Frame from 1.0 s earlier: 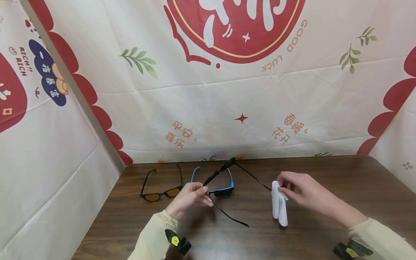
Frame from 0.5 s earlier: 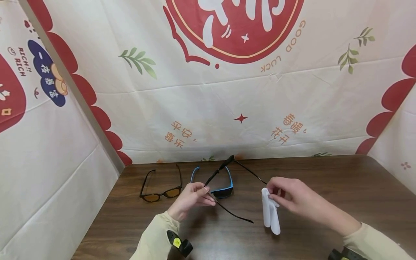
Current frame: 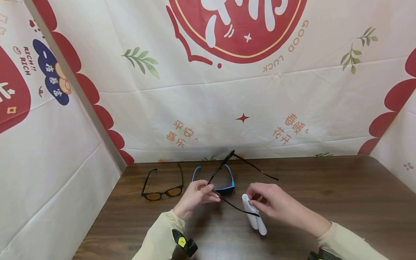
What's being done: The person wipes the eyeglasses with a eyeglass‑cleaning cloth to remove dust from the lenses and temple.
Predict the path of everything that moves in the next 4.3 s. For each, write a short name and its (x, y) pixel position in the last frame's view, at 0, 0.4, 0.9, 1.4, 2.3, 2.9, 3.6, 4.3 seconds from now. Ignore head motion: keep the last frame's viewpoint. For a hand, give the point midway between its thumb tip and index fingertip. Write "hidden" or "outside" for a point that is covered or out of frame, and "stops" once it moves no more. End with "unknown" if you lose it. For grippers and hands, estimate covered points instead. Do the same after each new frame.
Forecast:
black sunglasses: (222, 165) (225, 166) (229, 168) (232, 169) (220, 159) (217, 157) (229, 161) (237, 159)
white cleaning cloth: (254, 213) (239, 206) (225, 194) (227, 195) (250, 205) (256, 209) (238, 202) (233, 192)
left hand: (222, 188) (225, 189) (228, 188) (230, 189) (220, 178) (217, 176) (227, 179) (235, 178)
right hand: (255, 201) (240, 196) (229, 188) (233, 189) (255, 194) (260, 197) (241, 190) (238, 178)

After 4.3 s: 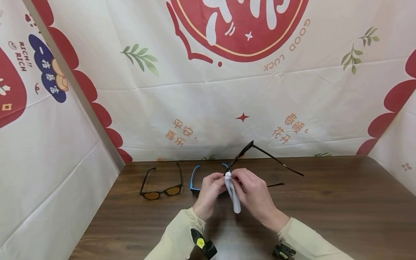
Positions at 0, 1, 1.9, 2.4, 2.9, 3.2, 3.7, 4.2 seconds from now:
black sunglasses: (237, 158) (224, 159) (249, 159) (265, 160) (265, 185) (268, 183) stops
white cleaning cloth: (233, 192) (270, 193) (298, 188) (299, 190) (299, 193) (298, 194) (288, 193) (275, 203)
left hand: (235, 177) (219, 175) (235, 166) (252, 159) (259, 179) (257, 184) (256, 188) (247, 184)
right hand: (238, 178) (278, 179) (308, 174) (313, 178) (313, 182) (311, 183) (300, 183) (281, 191)

